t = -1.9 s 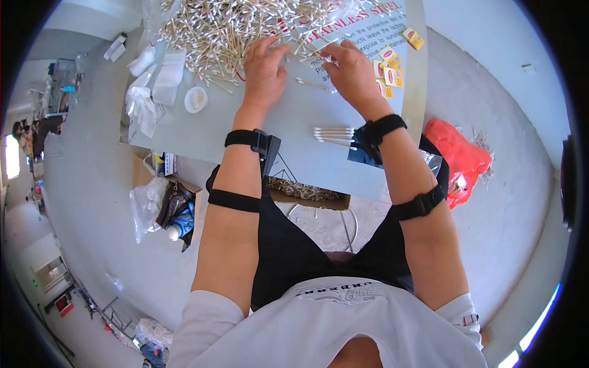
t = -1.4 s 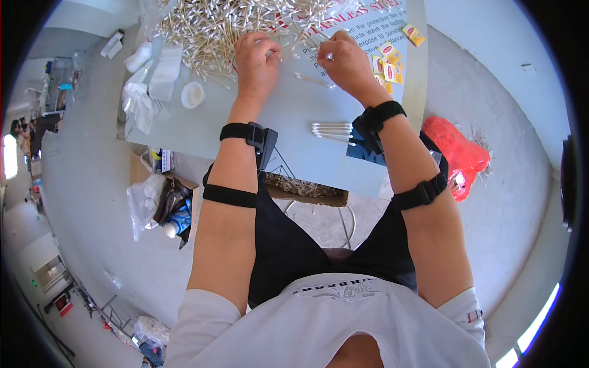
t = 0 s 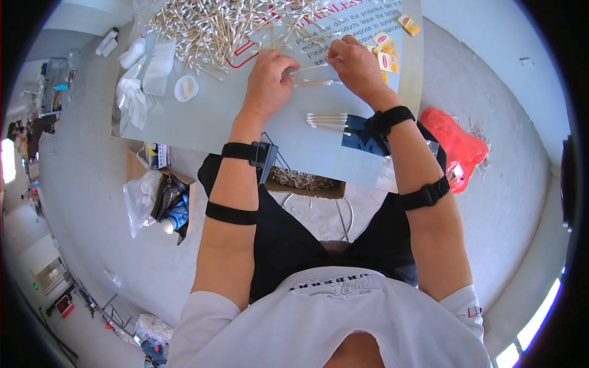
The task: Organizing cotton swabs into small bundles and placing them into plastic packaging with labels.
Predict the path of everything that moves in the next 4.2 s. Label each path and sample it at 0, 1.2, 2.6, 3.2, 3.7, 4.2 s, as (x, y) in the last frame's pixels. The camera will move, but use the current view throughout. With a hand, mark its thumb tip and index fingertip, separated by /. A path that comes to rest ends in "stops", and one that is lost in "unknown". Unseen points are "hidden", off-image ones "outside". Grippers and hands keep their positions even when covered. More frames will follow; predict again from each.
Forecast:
bundle of cotton swabs: (327, 121) (327, 121) (327, 121) (327, 121) (339, 120) (346, 130)
left hand: (287, 75)/(295, 67) (289, 76)/(296, 64) (287, 61)/(291, 43) (297, 83)/(307, 77) (311, 98)/(319, 85) (315, 94)/(311, 71)
right hand: (332, 56)/(332, 55) (334, 72)/(325, 61) (317, 42)/(323, 32) (329, 74)/(332, 71) (357, 88)/(352, 73) (367, 99)/(367, 80)

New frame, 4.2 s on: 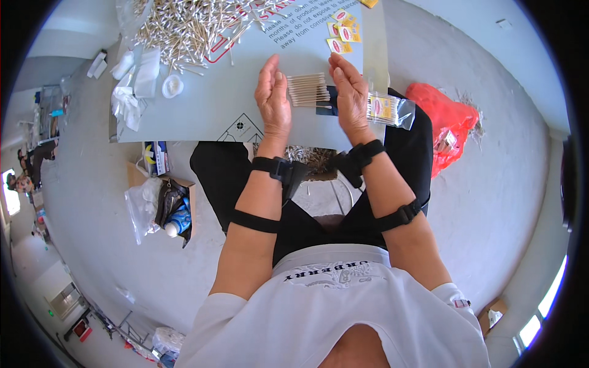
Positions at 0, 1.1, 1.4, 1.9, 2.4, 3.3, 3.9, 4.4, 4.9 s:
bundle of cotton swabs: (307, 90) (312, 93) (310, 93) (313, 93) (312, 93) (329, 97) (362, 102) (379, 108) hidden
right hand: (334, 70)/(332, 54) (330, 104)/(329, 81) (329, 105)/(325, 88) (321, 109)/(325, 76) (315, 125)/(328, 89) (370, 109)/(381, 85) (382, 101)/(394, 84) (392, 92)/(382, 94) (414, 93)/(419, 93)

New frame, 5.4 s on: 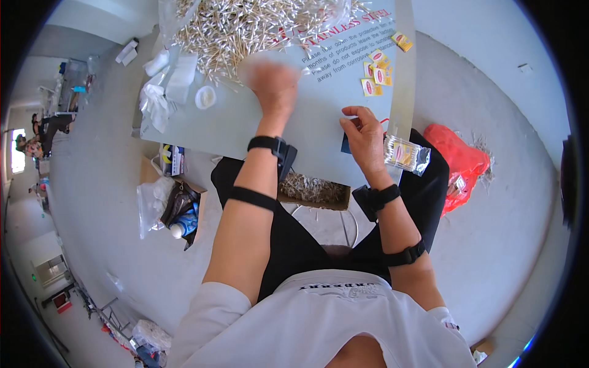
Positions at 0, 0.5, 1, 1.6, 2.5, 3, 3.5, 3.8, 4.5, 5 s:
bundle of cotton swabs: hidden (304, 98) (307, 98) (310, 102) (320, 124) (326, 124) stops
left hand: (292, 80)/(290, 75) (281, 110)/(273, 94) (295, 102)/(293, 96) (300, 110)/(298, 96) (296, 124)/(301, 105) (290, 104)/(293, 97) (308, 116)/(307, 110) (294, 66)/(281, 67) (299, 108)/(301, 106) (303, 112)/(307, 113)
right hand: (342, 121)/(345, 112) (332, 111)/(332, 91) (329, 132)/(331, 127) (334, 104)/(340, 100) (331, 125)/(330, 112) (343, 137)/(344, 131) (335, 150)/(340, 151) (339, 179)/(346, 175) (346, 124)/(353, 114) (333, 97)/(336, 97)

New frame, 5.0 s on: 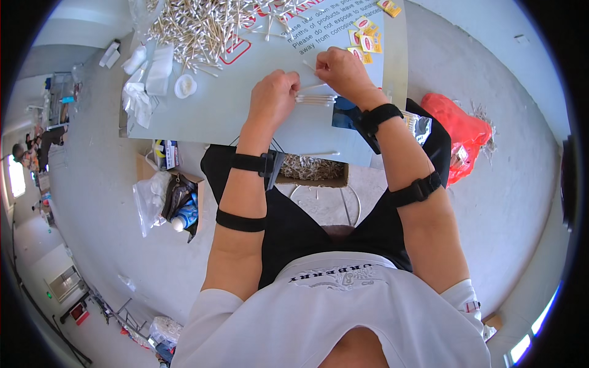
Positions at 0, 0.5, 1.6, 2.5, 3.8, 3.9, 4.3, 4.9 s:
left hand: (289, 89)/(294, 89) (274, 57)/(271, 51) (279, 66)/(276, 63) (282, 53)/(279, 50) (289, 58)/(289, 55) (290, 59)/(290, 57) (279, 64)/(277, 56) (303, 123)/(296, 117)
right hand: (321, 70)/(323, 70) (326, 80)/(331, 74) (312, 41)/(313, 42) (312, 65)/(314, 62) (317, 50)/(322, 49) (320, 48)/(327, 48) (335, 100)/(340, 94) (341, 160)/(344, 147)

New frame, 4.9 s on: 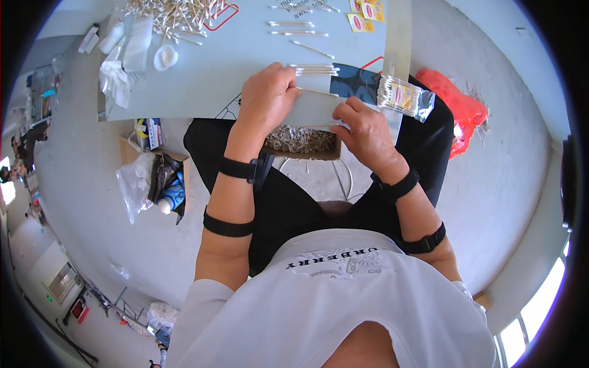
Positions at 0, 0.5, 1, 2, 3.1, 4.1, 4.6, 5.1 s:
bundle of cotton swabs: (314, 70) (314, 70) (313, 70) (318, 80) (318, 80) (327, 70) (333, 76) (331, 74)
left hand: (295, 91)/(287, 85) (289, 92)/(285, 71) (297, 90)/(299, 60) (286, 65)/(287, 47) (307, 55)/(308, 42) (313, 50)/(298, 24) (328, 96)/(325, 56) (305, 54)/(292, 33)
right hand: (337, 131)/(340, 118) (337, 135)/(340, 129) (334, 97)/(337, 76) (330, 65)/(338, 48) (313, 11)/(318, 2) (361, 50)/(354, 36) (364, 63)/(358, 47) (359, 62)/(356, 47)

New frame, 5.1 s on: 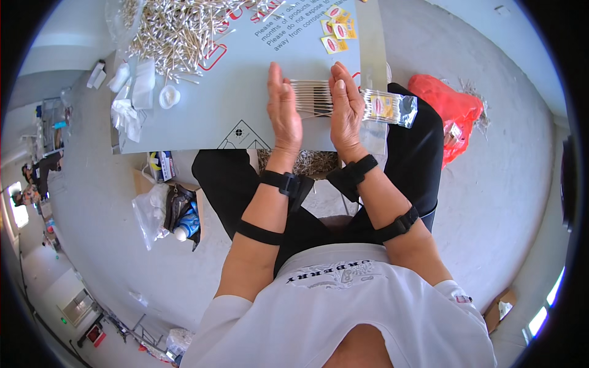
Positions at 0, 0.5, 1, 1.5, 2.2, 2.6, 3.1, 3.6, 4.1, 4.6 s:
bundle of cotton swabs: (312, 98) (310, 98) (311, 96) (316, 98) (319, 99) (332, 97) (347, 101) (356, 103) (370, 104) hidden
clear swab bag with yellow label: (389, 108) (389, 108) (389, 108) (389, 108) (389, 108) (389, 108) (389, 108) (389, 107) (408, 108) (410, 109)
left hand: (286, 83)/(275, 65) (311, 122)/(302, 79) (316, 122)/(302, 83) (299, 78)/(287, 58) (324, 119)/(311, 82) (340, 119)/(328, 81) (359, 123)/(352, 86) (343, 86)/(332, 65) (345, 85)/(339, 67) (347, 87)/(340, 68)
right hand: (337, 81)/(334, 67) (334, 116)/(335, 110) (332, 119)/(336, 118) (329, 86)/(334, 68) (335, 112)/(331, 84) unknown

